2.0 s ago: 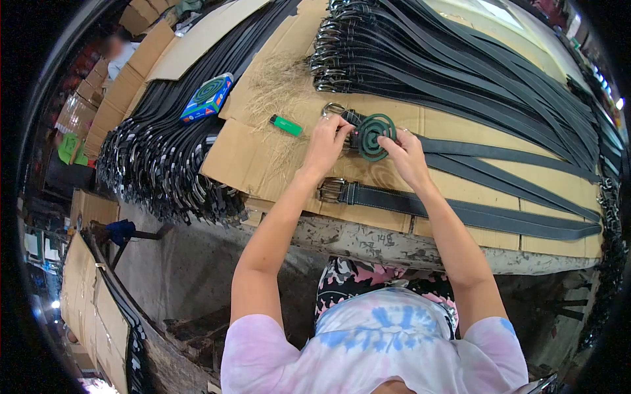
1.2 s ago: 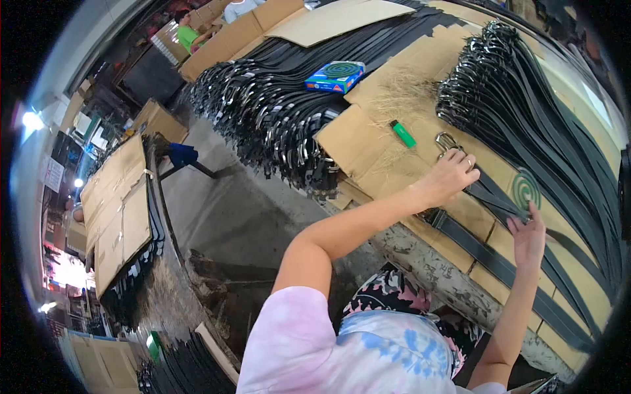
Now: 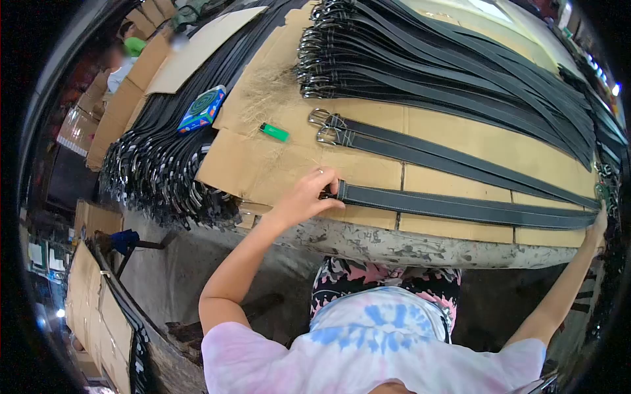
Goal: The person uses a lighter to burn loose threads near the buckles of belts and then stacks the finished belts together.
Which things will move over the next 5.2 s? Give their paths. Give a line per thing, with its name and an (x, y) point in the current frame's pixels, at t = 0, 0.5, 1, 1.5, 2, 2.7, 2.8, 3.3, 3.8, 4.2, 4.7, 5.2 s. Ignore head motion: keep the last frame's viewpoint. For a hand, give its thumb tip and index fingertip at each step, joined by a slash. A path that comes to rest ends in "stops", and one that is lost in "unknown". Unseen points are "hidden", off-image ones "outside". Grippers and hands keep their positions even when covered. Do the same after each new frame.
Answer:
green mosquito coil: (602, 194) (554, 252) (546, 277) (554, 270) (415, 140) (354, 149) (354, 150) (351, 149) (380, 140) (385, 141) (368, 146) (367, 146)
black buckled belt: (454, 167) (454, 167) (454, 168) (449, 170) (454, 170) (410, 157) (409, 158) (409, 156) (433, 160) (449, 165) stops
left hand: (343, 206)/(330, 192) (338, 161)/(329, 150) (341, 147)/(335, 133) (337, 146)/(336, 142) (331, 139)/(328, 137) (332, 139)/(328, 137) (332, 139)/(328, 137) (332, 139)/(327, 137) (339, 132)/(337, 127) (357, 133)/(343, 136) (349, 131)/(346, 134) (348, 131)/(346, 134)
right hand: (602, 201)/(599, 198) (571, 246)/(564, 238) (563, 271)/(554, 268) (561, 267)/(554, 264) (425, 144)/(420, 149) (355, 150)/(356, 150) (355, 151)/(357, 150) (353, 150)/(354, 152) (384, 142)/(381, 146) (391, 140)/(386, 142) (373, 146)/(374, 149) (371, 146)/(374, 151)

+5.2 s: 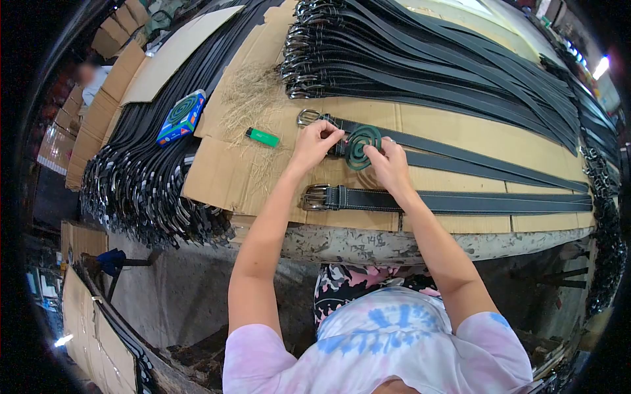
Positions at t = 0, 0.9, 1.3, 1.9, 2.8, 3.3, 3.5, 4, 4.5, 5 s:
green mosquito coil: (363, 147) (366, 158) (364, 159) (361, 159) (348, 141) (343, 142) (343, 144) (379, 127) (370, 135) (358, 141)
black buckled belt: (454, 164) (452, 164) (450, 165) (448, 164) (438, 164) (436, 165) (436, 166) (443, 164) (448, 157) (447, 155)
left hand: (342, 132)/(339, 136) (333, 147)/(341, 144) (335, 153)/(337, 146) (336, 153)/(337, 146) (324, 140)/(319, 136) unknown
right hand: (367, 147)/(370, 152) (371, 159)/(369, 159) (369, 160)/(366, 159) (365, 160)/(363, 161) (350, 140)/(356, 145) (345, 140)/(356, 147) (345, 141)/(356, 146) (383, 129)/(381, 134) (377, 134)/(371, 138) (364, 141)/(361, 144)

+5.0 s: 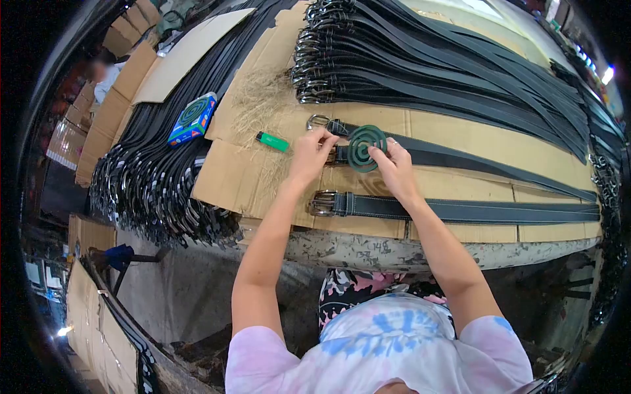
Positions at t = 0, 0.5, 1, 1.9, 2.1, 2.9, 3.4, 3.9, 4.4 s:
green mosquito coil: (367, 148) (360, 151) (384, 142) (374, 150) (372, 152) (377, 150) (380, 154) (377, 158) (406, 151)
black buckled belt: (456, 164) (452, 162) (459, 162) (460, 162) (459, 162) (458, 162) (461, 162) (461, 163) (485, 178)
left hand: (336, 139)/(332, 140) (334, 138)/(329, 139) (350, 157)/(347, 145) (345, 146)/(341, 147) (338, 145)/(337, 145) (340, 161)/(338, 153) (348, 160)/(347, 157) (348, 157)/(345, 154) (352, 162)/(356, 144)
right hand: (373, 149)/(369, 151) (365, 152)/(364, 153) (389, 142)/(385, 145) (379, 150)/(377, 150) (377, 152)/(375, 152) (382, 151)/(379, 152) (386, 153)/(385, 155) (382, 159)/(380, 157) (421, 151)/(413, 149)

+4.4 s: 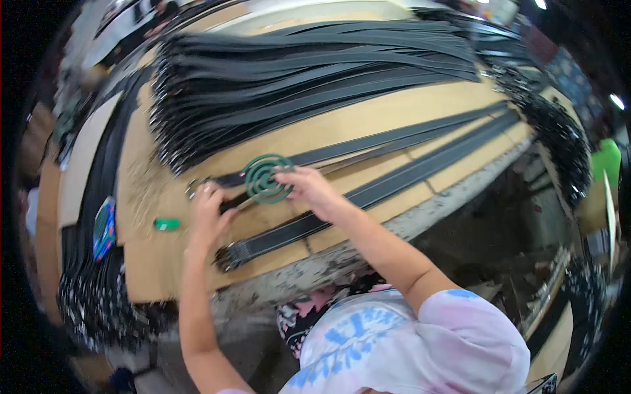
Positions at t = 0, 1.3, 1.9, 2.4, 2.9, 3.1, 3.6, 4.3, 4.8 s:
green mosquito coil: (268, 178) (504, 112) (415, 194) (502, 128) (475, 105) (464, 97) (439, 80) (430, 69) (454, 115)
black buckled belt: (363, 158) (375, 189) hidden hidden hidden hidden hidden hidden hidden
small bundle of black belts: (380, 191) (381, 190) (381, 187) (354, 192) (355, 144) (346, 123) (356, 130) (373, 119) (320, 119)
left hand: (231, 212)/(225, 195) (260, 264)/(244, 233) (251, 264)/(242, 236) (181, 273)/(177, 237) (185, 177)/(190, 151) (199, 161)/(205, 143) (222, 168)/(221, 137) (216, 166)/(224, 146) (218, 193)/(220, 173)
right hand: (281, 172)/(276, 172) (507, 116)/(506, 116) (425, 200)/(406, 203) (505, 131)/(493, 121) (534, 77)/(532, 73) (504, 50)/(497, 52) (441, 84)/(437, 87) (429, 71)/(420, 79) (457, 119)/(450, 119)

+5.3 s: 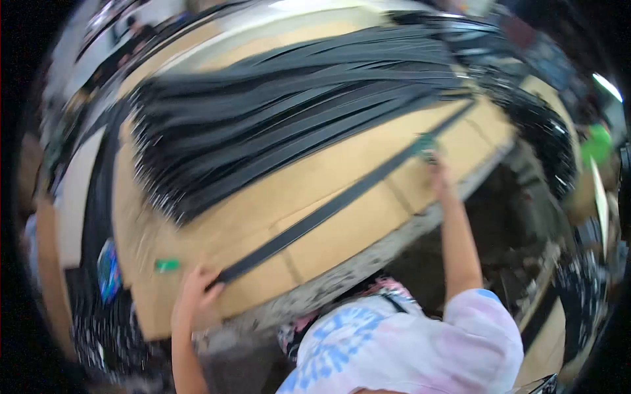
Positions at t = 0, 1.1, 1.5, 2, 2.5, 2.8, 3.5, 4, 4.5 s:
green mosquito coil: (426, 148) (472, 200) (395, 186) (258, 260) (244, 282) (243, 282) (258, 248) (270, 241) (258, 253)
black buckled belt: (345, 199) (325, 215) (327, 216) (327, 217) (319, 222) (317, 224) (320, 223) (336, 210) (331, 215)
left hand: (222, 289)/(219, 273) (223, 287)/(215, 273) (238, 284)/(231, 274) (236, 283)/(233, 280) (228, 284)/(226, 281) (229, 284)/(225, 282) (226, 277)/(215, 269) (242, 258)/(237, 259) (233, 260)/(231, 264)
right hand: (435, 152)/(428, 150) (483, 189)/(476, 188) (407, 193)/(398, 193) (267, 263)/(263, 263) (251, 285)/(246, 278) (249, 286)/(246, 280) (264, 252)/(259, 248) (277, 243)/(271, 241) (263, 256)/(259, 254)

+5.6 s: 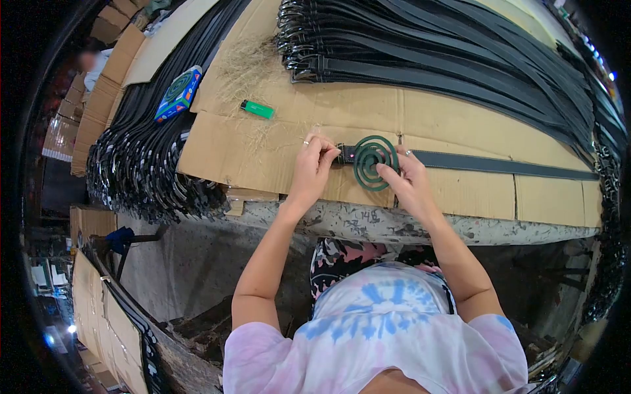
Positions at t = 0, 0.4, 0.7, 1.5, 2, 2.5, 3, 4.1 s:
green mosquito coil: (375, 163) (372, 168) (375, 165) (383, 160) (380, 158) (340, 153) (338, 153) (334, 151)
black buckled belt: (465, 163) (463, 162) (458, 164) (460, 164) (455, 166) (445, 168) (441, 168) (439, 168)
left hand: (335, 150)/(331, 152) (336, 153)/(331, 154) (317, 141)/(314, 137) (332, 145)/(332, 143) (328, 152)/(324, 150) stops
right hand: (381, 167)/(377, 162) (376, 173)/(373, 166) (380, 170)/(376, 164) (389, 164)/(382, 157) (387, 162)/(379, 155) (343, 156)/(346, 156) (338, 156)/(351, 159) (333, 152)/(346, 155)

